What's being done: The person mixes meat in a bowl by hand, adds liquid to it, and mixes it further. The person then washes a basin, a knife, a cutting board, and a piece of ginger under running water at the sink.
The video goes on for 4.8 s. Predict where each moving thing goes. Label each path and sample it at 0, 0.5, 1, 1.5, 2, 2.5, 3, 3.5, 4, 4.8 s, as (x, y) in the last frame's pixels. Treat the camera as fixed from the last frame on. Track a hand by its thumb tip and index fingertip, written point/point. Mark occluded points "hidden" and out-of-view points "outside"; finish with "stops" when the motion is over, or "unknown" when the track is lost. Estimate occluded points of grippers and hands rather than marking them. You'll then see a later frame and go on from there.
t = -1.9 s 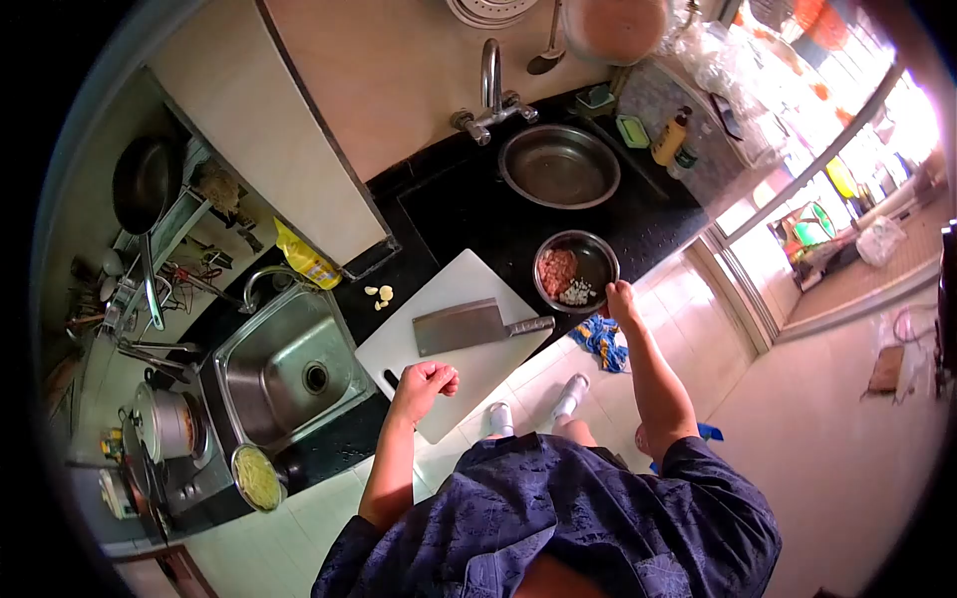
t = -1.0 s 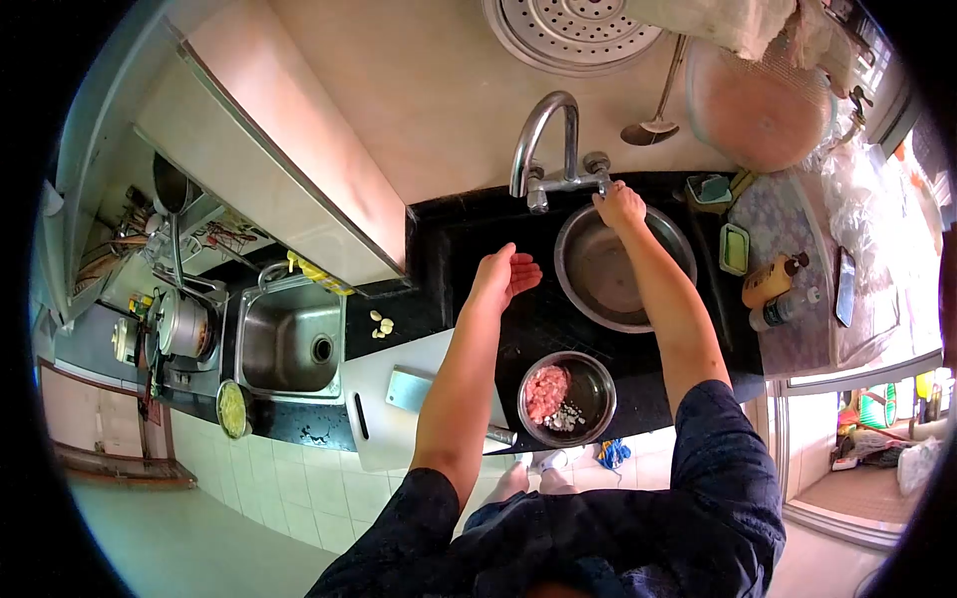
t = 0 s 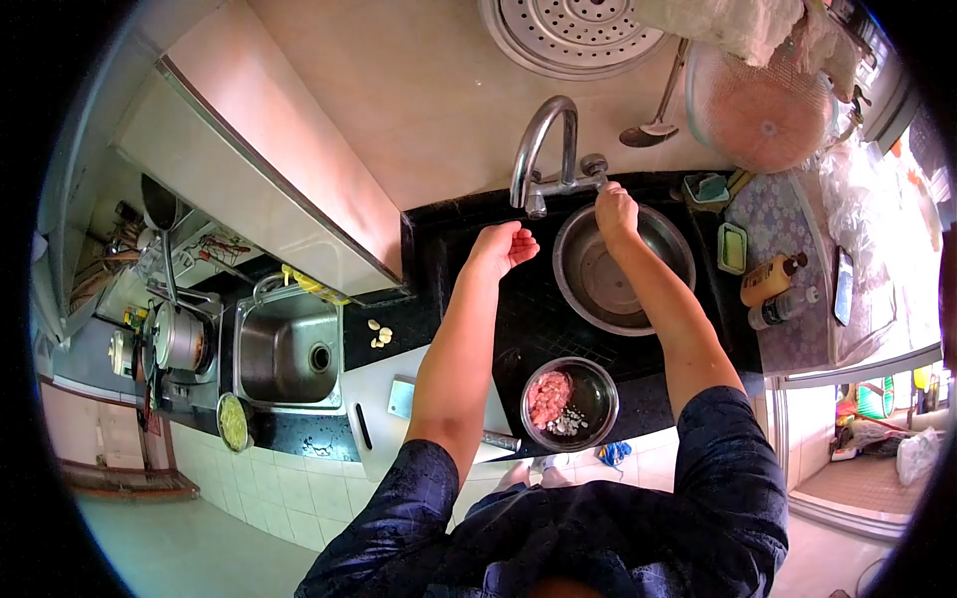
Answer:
left hand: (517, 221)/(526, 232) (518, 222)/(527, 232) (521, 222)/(528, 231) (535, 291)/(539, 306) (574, 402)/(570, 418) (561, 428)/(556, 426) (553, 431)/(555, 425) (558, 424)/(560, 420) (558, 427)/(554, 420) (567, 421)/(568, 413)
right hand: (610, 193)/(617, 193) (609, 192)/(615, 192) (596, 197)/(612, 196) (610, 272)/(618, 271) (625, 368)/(630, 364) (604, 398)/(609, 405) (605, 393)/(611, 401) (605, 397)/(610, 405) stops

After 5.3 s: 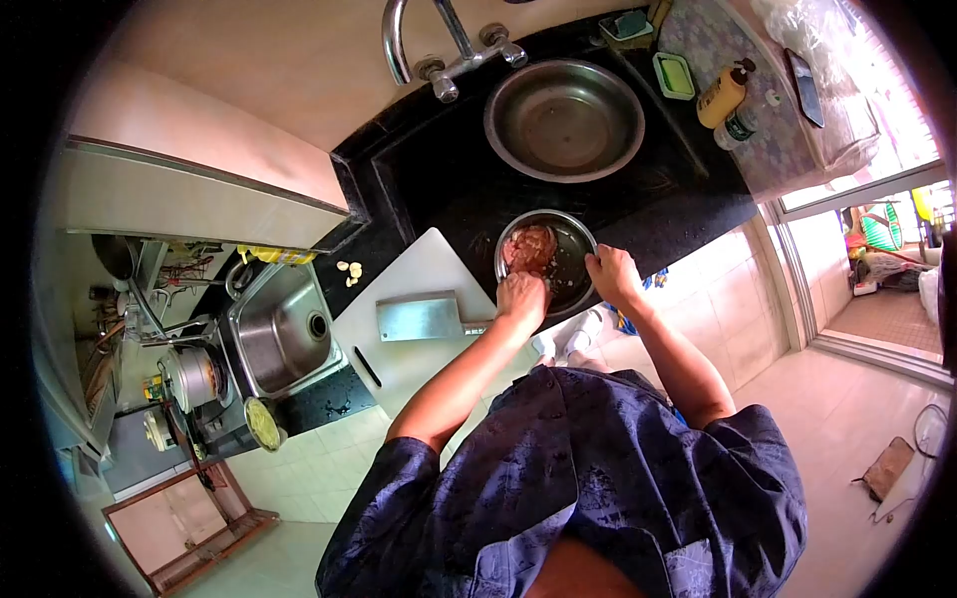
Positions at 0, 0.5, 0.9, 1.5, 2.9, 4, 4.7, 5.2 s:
left hand: (533, 289)/(533, 289) (546, 292)/(548, 290) (562, 285)/(566, 274) (564, 288)/(563, 288) (557, 281)/(560, 276) (540, 282)/(543, 277) (537, 287)/(533, 291) (544, 293)/(540, 296)

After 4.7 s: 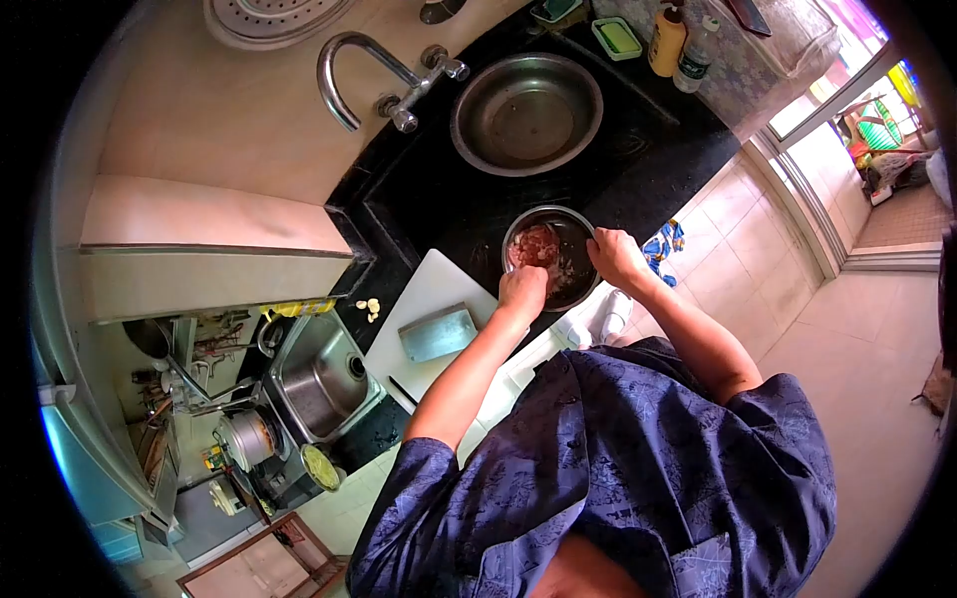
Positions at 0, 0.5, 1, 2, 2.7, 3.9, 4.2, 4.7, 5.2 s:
left hand: (537, 279)/(535, 284) (546, 283)/(543, 287) (537, 287)/(537, 284) (539, 278)/(539, 272) (544, 278)/(544, 259) (530, 267)/(534, 260) (540, 268)/(540, 267) (533, 266)/(538, 254) (547, 257)/(549, 252)

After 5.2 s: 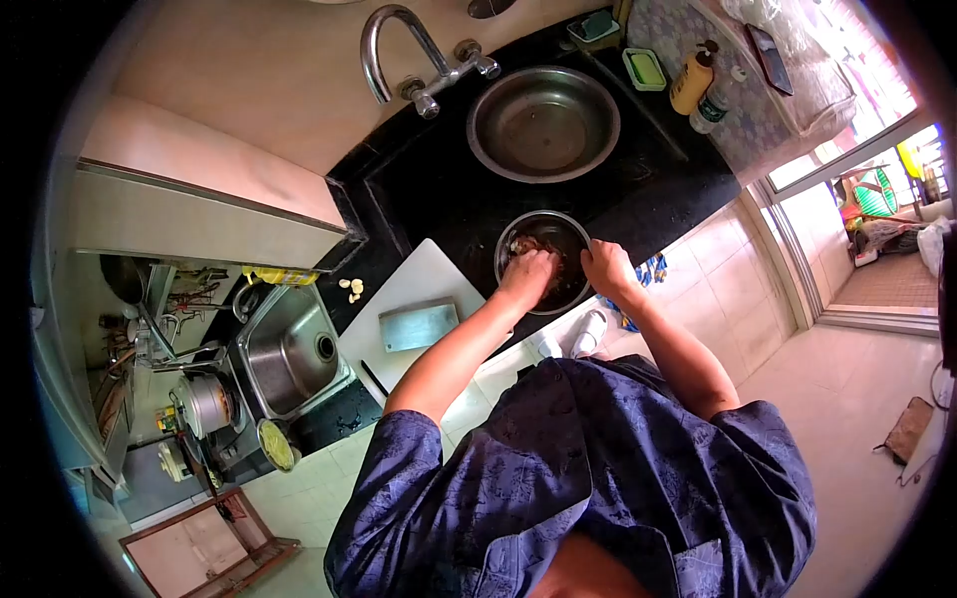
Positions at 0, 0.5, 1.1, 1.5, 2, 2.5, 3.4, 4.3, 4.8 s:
small steel mixing bowl: (544, 262) (546, 262) (537, 259) (507, 255) (483, 264) (485, 278) (473, 290) stops
raw meat pieces: (538, 260) (544, 270) (536, 278) (515, 273) (497, 280) (497, 295) (474, 312) (474, 294) (478, 299)
left hand: (544, 264)/(547, 261) (541, 278)/(544, 269) (525, 268)/(528, 259) (501, 274)/(507, 257) (475, 281)/(461, 264) (490, 290)/(472, 273) (473, 303)/(464, 281) (463, 289)/(466, 276) (451, 305)/(456, 286)
right hand: (583, 249)/(593, 258) (585, 250)/(594, 258) (579, 244)/(588, 253) (549, 239)/(564, 243) (521, 242)/(536, 246) (519, 250)/(534, 254) (513, 274)/(528, 279) (515, 280)/(531, 286) (516, 286)/(533, 289)

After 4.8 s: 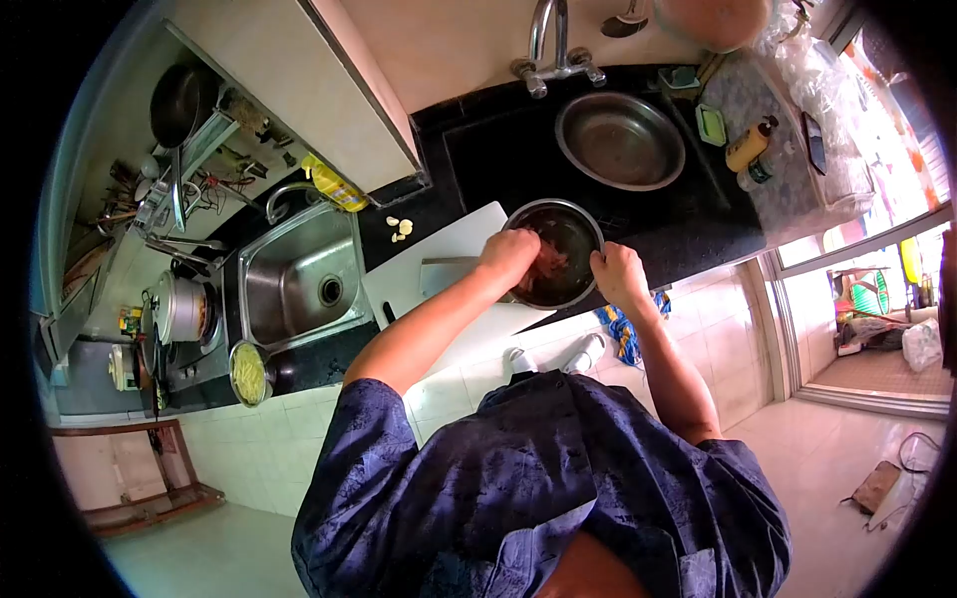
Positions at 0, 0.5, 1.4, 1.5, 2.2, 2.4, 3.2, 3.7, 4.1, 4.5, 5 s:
raw meat pieces: (546, 262) (535, 246) (547, 254) (560, 267) (560, 271) (557, 267) (556, 272) (555, 282) (556, 267) (549, 270) (543, 268)
left hand: (519, 259)/(526, 245) (570, 284)/(583, 273) (566, 267)/(573, 247) (555, 268)/(556, 242) (546, 261)/(548, 238) (570, 288)/(575, 269) (542, 261)/(544, 246) (546, 273)/(547, 271) (546, 275)/(559, 253) (546, 257)/(540, 256) (538, 264)/(544, 258)

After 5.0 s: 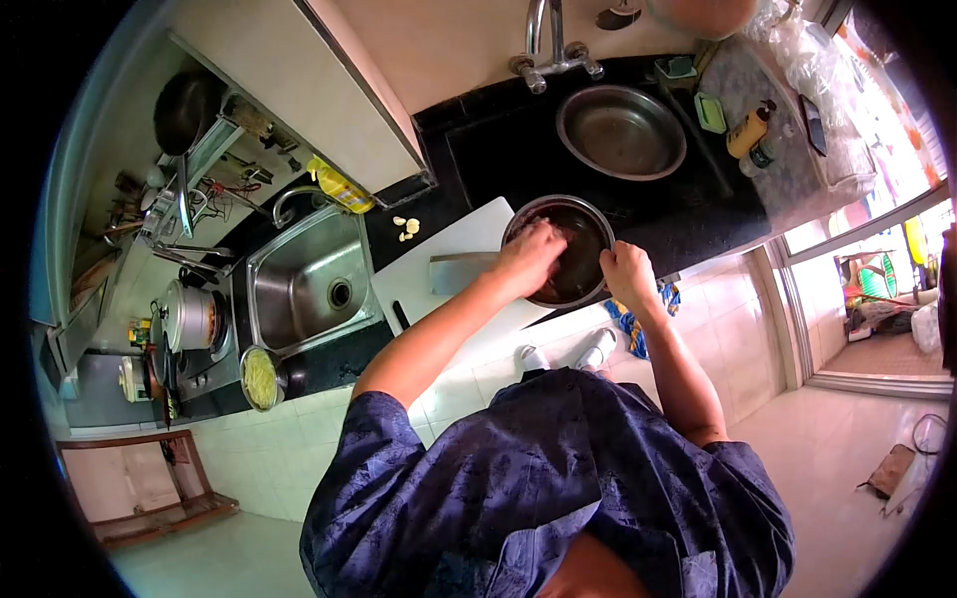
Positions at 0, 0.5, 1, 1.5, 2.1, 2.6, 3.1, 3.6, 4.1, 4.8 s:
raw meat pieces: (550, 259) (562, 263) (549, 240) (562, 265) (571, 277) (538, 244) (555, 251) (558, 260) (547, 236) (571, 255)
left hand: (546, 255)/(552, 248) (555, 248)/(551, 241) (553, 272)/(561, 252) (542, 258)/(547, 252) (564, 274)/(566, 257) (570, 259)/(565, 237) (566, 275)/(565, 256) (540, 237)/(542, 231) (573, 278)/(575, 263) (556, 274)/(572, 253)

